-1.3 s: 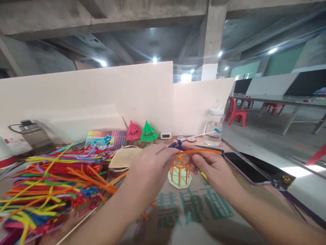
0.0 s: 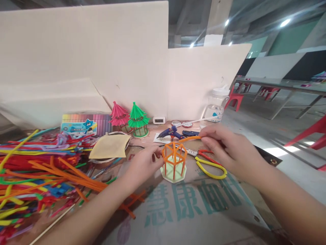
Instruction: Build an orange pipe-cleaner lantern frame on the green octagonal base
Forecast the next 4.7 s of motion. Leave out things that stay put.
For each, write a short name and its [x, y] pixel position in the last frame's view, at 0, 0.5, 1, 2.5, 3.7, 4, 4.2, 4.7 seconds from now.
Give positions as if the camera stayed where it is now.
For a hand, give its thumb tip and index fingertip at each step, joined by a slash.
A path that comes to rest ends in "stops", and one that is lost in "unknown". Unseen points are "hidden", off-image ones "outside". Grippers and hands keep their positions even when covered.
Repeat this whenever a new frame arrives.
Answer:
long orange pipe cleaner: [204, 137] [210, 152] [209, 155] [207, 154] [208, 156] [202, 150] [203, 152] [202, 147]
orange lantern frame on green octagonal base: [174, 163] [174, 169] [173, 169] [175, 169] [176, 176] [175, 176] [177, 173] [174, 169]
left hand: [166, 158]/[163, 160] [159, 153]/[160, 154] [165, 158]/[170, 158] [168, 156]/[167, 171] [168, 168]/[167, 172] [163, 164]/[170, 161] [165, 166]/[169, 165] [166, 169]/[173, 164]
right hand: [204, 139]/[197, 138] [189, 153]/[184, 151] [186, 158]/[174, 157] [187, 157]/[179, 156] [189, 159]/[180, 158] [192, 154]/[183, 152] [193, 154]/[184, 152] [196, 151]/[188, 151]

